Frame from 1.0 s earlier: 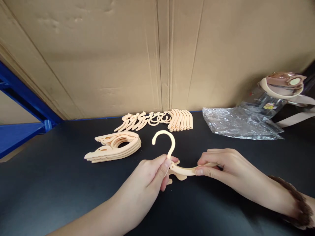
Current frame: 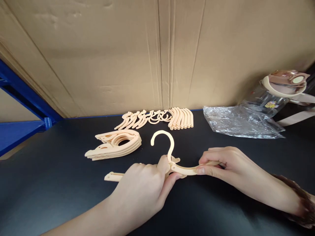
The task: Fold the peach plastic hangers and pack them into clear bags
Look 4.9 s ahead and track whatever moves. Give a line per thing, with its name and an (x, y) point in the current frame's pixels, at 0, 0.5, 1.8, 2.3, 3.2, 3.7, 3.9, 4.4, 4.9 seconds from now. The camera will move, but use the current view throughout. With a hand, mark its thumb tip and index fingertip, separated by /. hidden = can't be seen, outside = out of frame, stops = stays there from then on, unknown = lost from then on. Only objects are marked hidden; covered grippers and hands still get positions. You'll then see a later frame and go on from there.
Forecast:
peach folding hanger with hook: (171, 166) (171, 166) (179, 184) (205, 171) (205, 153) (203, 155) (203, 155) (198, 156) (196, 154)
left hand: (172, 171)/(167, 168) (173, 170)/(166, 171) (186, 185)/(166, 192) (187, 189)/(177, 184) (174, 168)/(181, 167) (175, 168)/(182, 169) (173, 168)/(180, 161) (163, 159)/(173, 159) (171, 158)/(169, 162)
right hand: (195, 165)/(204, 176) (194, 167)/(203, 178) (199, 180)/(188, 169) (197, 161)/(203, 164) (204, 144)/(201, 149) (201, 146)/(199, 152) (203, 145)/(199, 151) (196, 166)/(194, 167) (196, 164)/(195, 166)

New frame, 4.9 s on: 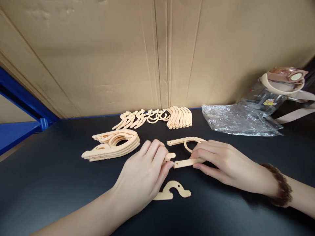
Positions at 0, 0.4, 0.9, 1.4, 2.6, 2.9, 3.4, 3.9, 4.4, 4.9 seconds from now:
peach folding hanger with hook: (194, 153) (194, 151) (197, 147) (195, 148) (195, 152) (195, 152) (195, 150) (195, 151) (198, 159) (202, 155)
peach notched hanger end piece: (168, 157) (163, 155) (168, 160) (167, 168) (171, 169) (171, 170) (170, 172) (150, 169) (131, 166) (171, 143)
left hand: (169, 158)/(167, 162) (168, 156)/(159, 160) (179, 165)/(162, 172) (183, 175)/(163, 178) (181, 177)/(161, 178) (179, 176)/(160, 178) (178, 171)/(162, 174) (176, 172)/(164, 177) (167, 179)/(165, 186) (158, 165)/(178, 164)
right hand: (195, 163)/(193, 166) (195, 163)/(195, 167) (195, 162)/(194, 165) (195, 165)/(197, 171) (194, 168)/(199, 172) (195, 167)/(201, 172) (194, 166)/(200, 171) (193, 168)/(198, 170) (196, 156)/(191, 154) (199, 141)/(190, 135)

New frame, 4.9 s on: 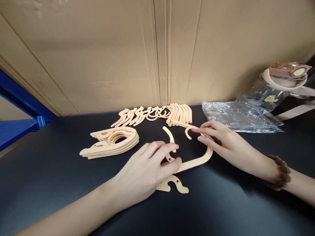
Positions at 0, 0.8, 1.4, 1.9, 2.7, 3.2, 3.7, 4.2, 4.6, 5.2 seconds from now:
peach folding hanger with hook: (202, 152) (197, 150) (190, 154) (182, 162) (165, 167) (160, 170) (161, 169) (158, 177) (159, 177) (147, 165)
peach notched hanger end piece: (171, 140) (180, 145) (174, 151) (169, 147) (164, 144) (158, 144) (162, 145) (168, 157) (167, 156) (166, 155)
peach notched hanger end piece: (167, 184) (167, 184) (167, 184) (167, 184) (167, 184) (157, 197) (211, 165) (207, 165) (210, 162) (207, 166)
left hand: (157, 162)/(178, 161) (172, 169)/(176, 162) (166, 157)/(175, 156) (162, 150)/(168, 149) (161, 151)/(163, 154) (147, 156)/(152, 159) (151, 155)/(161, 150) (150, 156)/(165, 164) (155, 157)/(160, 162) (179, 186)/(176, 188)
right hand: (199, 138)/(190, 132) (197, 141)/(190, 132) (194, 155)/(183, 145) (192, 166)/(178, 154) (191, 187)/(175, 168) outside/(170, 203) (203, 150)/(188, 157) (196, 185)/(188, 180) (195, 163)/(199, 155) (202, 165)/(205, 171)

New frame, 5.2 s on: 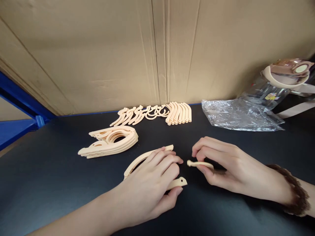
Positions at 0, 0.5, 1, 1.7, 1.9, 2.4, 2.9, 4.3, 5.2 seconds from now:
peach folding hanger with hook: (145, 164) (146, 159) (146, 160) (147, 162) (147, 162) (148, 162) (147, 162) (158, 180) (153, 183)
peach notched hanger end piece: (164, 154) (164, 153) (166, 154) (168, 156) (168, 156) (169, 158) (170, 158) hidden hidden
peach notched hanger end piece: (206, 165) (200, 170) (198, 173) (196, 181) (196, 182) (198, 187) (198, 188) (197, 199) (186, 180)
left hand: (178, 185)/(175, 187) (176, 181)/(171, 189) (177, 181)/(173, 191) (184, 187)/(175, 195) (182, 187)/(172, 195) (184, 187)/(172, 197) (184, 188)/(172, 196) (161, 167)/(173, 160) (166, 154)/(168, 146)
right hand: (200, 164)/(204, 170) (195, 173)/(204, 181) (196, 178)/(202, 186) (197, 185)/(195, 188) (197, 188)/(198, 190) (195, 195)/(197, 182) (194, 202)/(209, 189) (197, 207)/(201, 201) (196, 217)/(196, 207)

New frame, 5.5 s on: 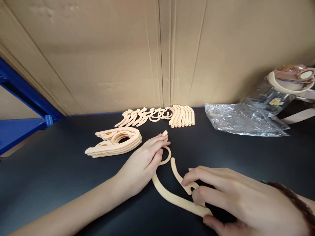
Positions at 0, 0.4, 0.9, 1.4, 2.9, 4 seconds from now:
peach folding hanger with hook: (161, 178) (169, 172) (185, 177) (191, 182) (190, 164) (117, 130)
peach notched hanger end piece: hidden (167, 150) (176, 161) (176, 185) (175, 171) hidden
peach notched hanger end piece: (184, 182) (196, 176) (190, 161) (179, 167) hidden hidden
left hand: (162, 149)/(171, 144) (159, 148)/(174, 142) (165, 160)/(180, 146) (181, 204)/(187, 152) (178, 173)/(185, 151) (111, 139)/(113, 113)
right hand: (206, 211)/(203, 216) (212, 180)/(186, 192) (201, 161)/(192, 160) (197, 173)/(179, 162) (196, 157)/(198, 164) (195, 154)/(191, 154)

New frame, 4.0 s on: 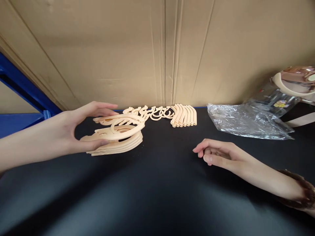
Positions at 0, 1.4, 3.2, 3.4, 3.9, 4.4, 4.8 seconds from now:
peach folding hanger with hook: (117, 128) (116, 135) (116, 135) (116, 135) stops
left hand: (111, 137)/(114, 110) (108, 141)/(113, 116) (102, 149)/(111, 119) (102, 149)/(113, 120) (100, 149)/(110, 119) (102, 149)/(110, 118) (102, 148)/(109, 117)

